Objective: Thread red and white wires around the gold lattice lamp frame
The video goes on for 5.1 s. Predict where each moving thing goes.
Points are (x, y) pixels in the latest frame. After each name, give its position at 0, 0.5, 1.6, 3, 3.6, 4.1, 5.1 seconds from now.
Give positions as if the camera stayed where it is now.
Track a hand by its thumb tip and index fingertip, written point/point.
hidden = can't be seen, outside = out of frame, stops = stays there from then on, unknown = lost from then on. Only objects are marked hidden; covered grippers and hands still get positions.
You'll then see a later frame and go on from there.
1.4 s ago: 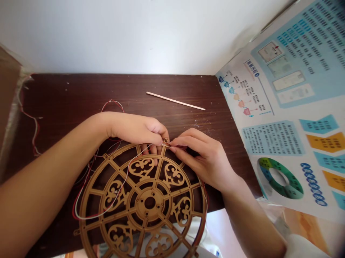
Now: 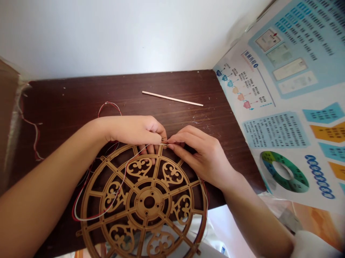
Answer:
right hand: (170, 146)/(167, 144) (169, 149)/(160, 147) (167, 151)/(159, 146) (164, 143)/(163, 143) (160, 142)/(162, 147) (158, 142)/(161, 143) (166, 140)/(165, 142)

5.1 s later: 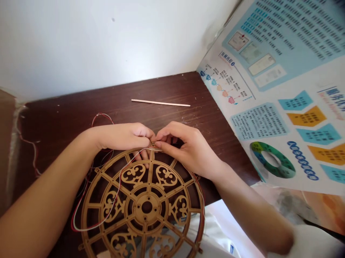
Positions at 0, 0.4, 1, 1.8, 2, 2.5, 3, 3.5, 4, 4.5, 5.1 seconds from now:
right hand: (157, 143)/(156, 145) (160, 154)/(157, 154) (158, 156)/(151, 153) (156, 157)/(154, 154) (157, 157)/(154, 155) (157, 155)/(155, 155) (157, 158)/(153, 155) (157, 156)/(151, 154) (156, 154)/(150, 154) (157, 154)/(150, 154) (158, 155)/(154, 155)

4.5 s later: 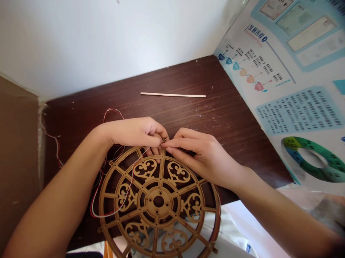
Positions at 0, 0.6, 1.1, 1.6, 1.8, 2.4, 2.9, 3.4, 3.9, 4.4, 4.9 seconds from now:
right hand: (168, 150)/(162, 149) (170, 151)/(166, 151) (169, 152)/(165, 150) (169, 153)/(165, 151) (168, 152)/(165, 151) (179, 130)/(175, 133) (173, 146)/(168, 147) (171, 147)/(165, 150) stops

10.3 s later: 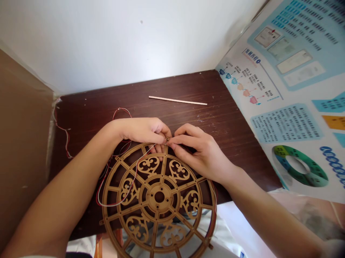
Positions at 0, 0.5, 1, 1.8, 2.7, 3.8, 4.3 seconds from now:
round gold lattice lamp frame: (159, 196) (159, 196) (159, 196) (159, 196) (160, 197) (156, 181) (150, 151)
red and white wires: (136, 170) (137, 170) (137, 170) (137, 170) (136, 170) (129, 162) (126, 139)
left hand: (164, 148)/(168, 148) (163, 146)/(168, 148) (162, 148)/(169, 149) (163, 147)/(169, 148) (164, 147)/(169, 149) (150, 139)/(158, 133) (140, 109)/(143, 105)
right hand: (172, 145)/(168, 147) (172, 145)/(168, 147) (172, 147)/(167, 147) (172, 147)/(166, 147) (172, 147)/(165, 146) (220, 175)/(217, 162) (217, 165)/(212, 161)

